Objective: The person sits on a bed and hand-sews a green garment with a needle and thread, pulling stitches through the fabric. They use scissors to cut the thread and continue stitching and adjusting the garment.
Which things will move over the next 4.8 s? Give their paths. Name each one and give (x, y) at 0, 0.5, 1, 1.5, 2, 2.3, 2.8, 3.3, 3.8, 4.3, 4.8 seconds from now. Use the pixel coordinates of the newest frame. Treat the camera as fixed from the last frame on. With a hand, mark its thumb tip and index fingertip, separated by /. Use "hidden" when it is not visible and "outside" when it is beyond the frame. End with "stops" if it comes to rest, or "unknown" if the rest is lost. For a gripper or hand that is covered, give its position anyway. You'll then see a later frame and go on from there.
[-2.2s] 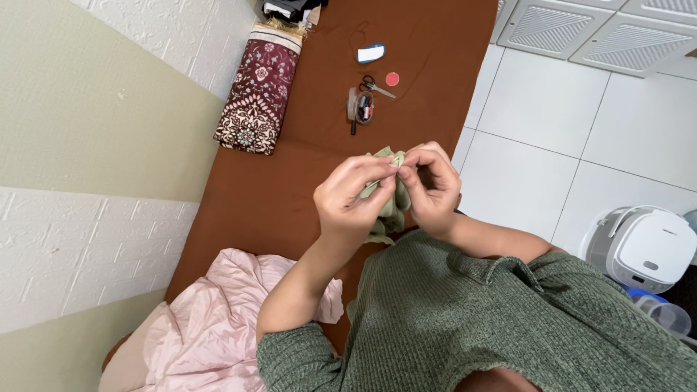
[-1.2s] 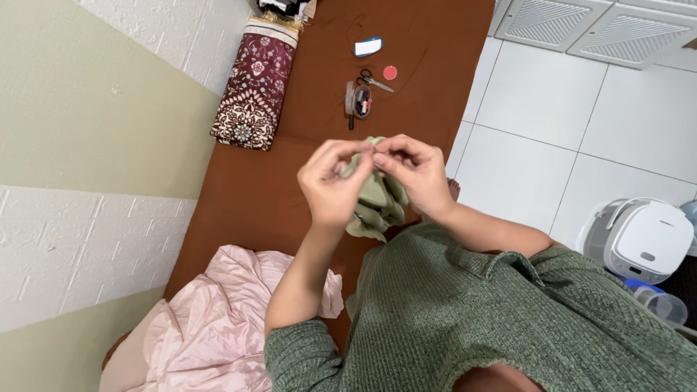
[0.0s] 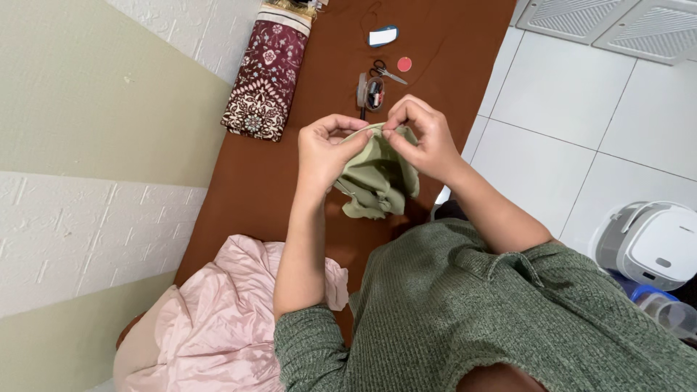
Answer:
light green garment: (378, 172) (385, 178) (401, 189) (406, 186) (408, 191) (395, 187) (390, 189) (389, 192) (381, 188) (388, 186) (387, 182)
sewing needle with thread: (382, 130) (389, 133) (403, 149) (418, 152) (441, 155) (581, 105) hidden hidden hidden (368, 140) (387, 142)
left hand: (367, 133)/(364, 126) (377, 140)/(376, 131) (397, 164)/(396, 155) (393, 165)/(395, 160) (392, 164)/(398, 157) (368, 161)/(372, 160) (374, 152)/(380, 153) (362, 150)/(360, 150) (359, 149)/(354, 149) (365, 143)/(360, 136) (364, 141)/(367, 137)
right hand: (387, 133)/(394, 130) (395, 134)/(401, 131) (404, 144)/(413, 145) (422, 152)/(430, 138) (451, 158)/(453, 151) (635, 52)/(628, 43) (432, 150)/(419, 112) (379, 152)/(386, 151) (372, 152)/(369, 146) (370, 142)/(376, 137) (401, 137)/(404, 144)

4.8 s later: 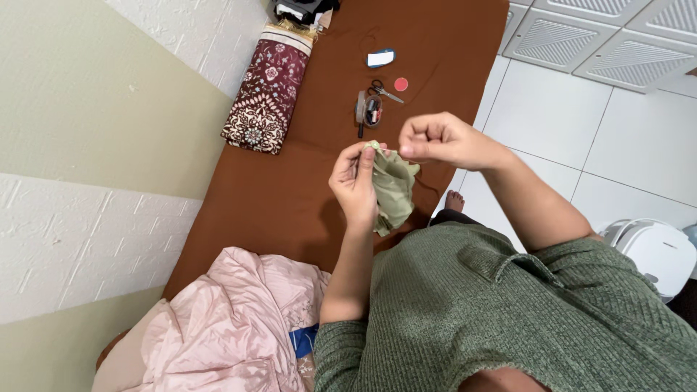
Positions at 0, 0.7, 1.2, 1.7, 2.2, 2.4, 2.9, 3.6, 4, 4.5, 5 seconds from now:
sewing needle with thread: (393, 150) (396, 153) (408, 139) (392, 148) (435, 118) (475, 94) (476, 96) (395, 153) stops
left hand: (370, 150)/(372, 146) (392, 155)/(393, 149) (399, 156)/(401, 149) (377, 143)/(377, 139) (366, 146)/(367, 143) (362, 142)/(364, 141) (378, 146)/(385, 140) (370, 155)/(378, 150) (372, 156)/(379, 150) (374, 156)/(381, 150) (376, 159)/(383, 155)
right hand: (407, 146)/(409, 152) (407, 153)/(399, 157) (416, 127)/(413, 138) (404, 149)/(400, 148) (445, 114)/(442, 118) (486, 86)/(483, 90) (488, 85)/(502, 88) (410, 153)/(405, 148) (406, 154)/(402, 148) (406, 154)/(402, 147) (400, 158)/(394, 155)

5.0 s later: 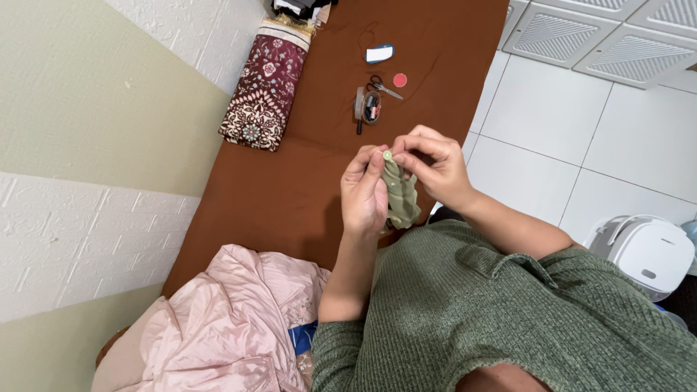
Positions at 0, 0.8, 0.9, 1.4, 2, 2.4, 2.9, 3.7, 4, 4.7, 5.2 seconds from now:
light green garment: (400, 192) (401, 197) (404, 197) (401, 195) (399, 191) (397, 192) (405, 192) (400, 180) (406, 185) (402, 172) (406, 171)
sewing needle with thread: (393, 155) (394, 158) (396, 158) (398, 157) (482, 111) (444, 146) (472, 105) (434, 135) (445, 140) (440, 165) (426, 156)
left hand: (374, 156)/(382, 152) (377, 159)/(385, 155) (379, 160)/(388, 155) (380, 161)/(382, 156) (378, 154)/(380, 149) (387, 151)/(386, 156) (403, 159)/(404, 144) (383, 167)/(384, 165) (398, 181)/(407, 174) (400, 181)/(408, 172) (400, 179)/(412, 164)
right hand: (398, 155)/(393, 152) (398, 161)/(393, 157) (399, 161)/(395, 157) (408, 163)/(404, 148) (492, 102)/(484, 99) (454, 144)/(461, 135) (473, 77)/(474, 64) (427, 149)/(414, 151) (438, 162)/(423, 155) (452, 169)/(447, 156) (436, 163)/(427, 153)

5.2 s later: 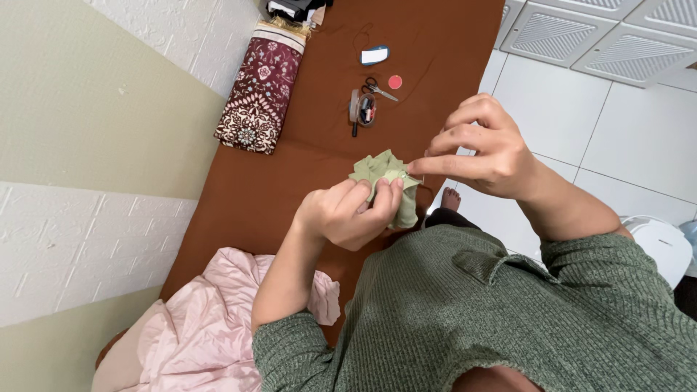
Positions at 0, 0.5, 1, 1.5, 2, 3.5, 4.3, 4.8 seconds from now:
light green garment: (390, 183) (387, 199) (380, 200) (380, 191) (374, 174) (383, 198) stops
sewing needle with thread: (409, 168) (401, 158) (391, 161) (376, 148) (435, 179) (398, 154) stops
left hand: (385, 191)/(396, 177) (389, 179)/(392, 163) (384, 161)/(382, 160) (372, 137)/(377, 140) (354, 107)/(357, 112) (379, 149)/(383, 151) stops
right hand: (420, 175)/(410, 165) (414, 156)/(407, 147) (394, 160)/(395, 156) (383, 150)/(386, 140) (447, 174)/(439, 171) (412, 162)/(409, 151) (413, 157)/(408, 151) (413, 152)/(409, 148)

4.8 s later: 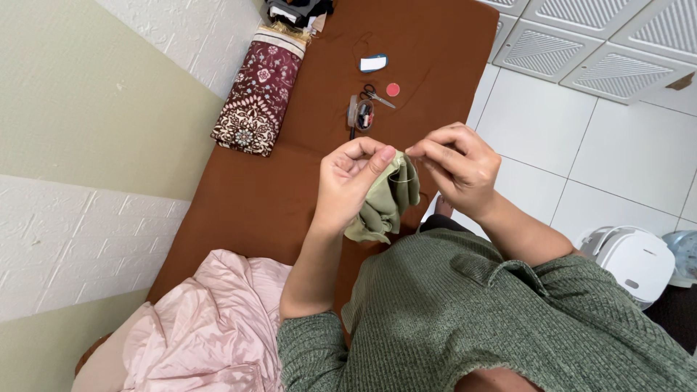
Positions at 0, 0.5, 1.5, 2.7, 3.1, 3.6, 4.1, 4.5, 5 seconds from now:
light green garment: (386, 198) (386, 200) (385, 184) (377, 161) (388, 178) (392, 180) stops
sewing needle with thread: (403, 152) (402, 159) (389, 129) hidden (395, 131) (394, 135) (406, 139) (493, 78) (467, 111)
left hand: (385, 152)/(389, 153) (388, 156)/(393, 159) (368, 130)/(375, 135) (349, 115)/(358, 117) (360, 131)/(367, 130) (367, 134)/(376, 134) (382, 140)/(389, 140) (375, 141)/(380, 139) (371, 142)/(378, 141)
right hand: (417, 152)/(414, 147) (417, 158)/(414, 152) (393, 138)/(399, 126) (401, 178)/(398, 176) (409, 130)/(416, 123) (404, 133)/(413, 127) (417, 138)/(415, 136) (493, 90)/(482, 88) (477, 104)/(471, 108)

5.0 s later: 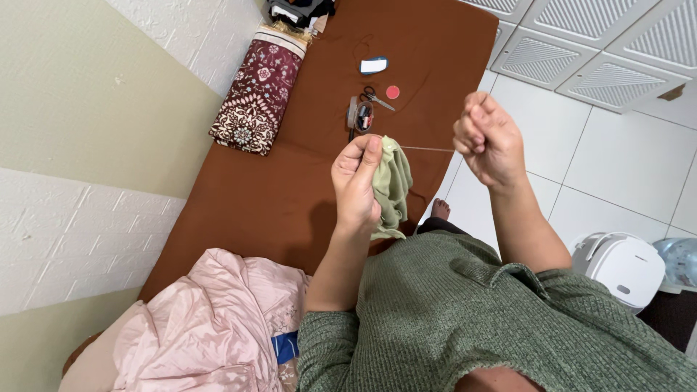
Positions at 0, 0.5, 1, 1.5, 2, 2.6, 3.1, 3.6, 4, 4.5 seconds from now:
light green garment: (391, 185) (390, 182) (397, 175) (406, 197) (412, 185) (410, 190) (410, 192) (403, 196) (399, 196) (396, 196)
sewing needle with thread: (468, 113) (442, 186) (438, 178) (434, 170) (429, 159) (413, 167) (419, 171) (421, 161) (410, 162) (406, 163)
left hand: (373, 142)/(380, 141) (370, 135)/(377, 134) (385, 133)/(392, 133) (406, 152)/(410, 151) (401, 165)/(395, 145) (398, 166)/(404, 161) (398, 164)/(402, 161) (394, 172)/(386, 166) (395, 171)/(386, 164) (391, 173)/(382, 168)
right hand: (478, 107)/(473, 110) (457, 182)/(451, 185) (406, 222)/(400, 227) (458, 157)/(455, 162) (443, 151)/(442, 157) (428, 174)/(428, 171) (433, 167)/(427, 166) (431, 158)/(430, 156) (416, 164)/(419, 157) (413, 166)/(417, 161)

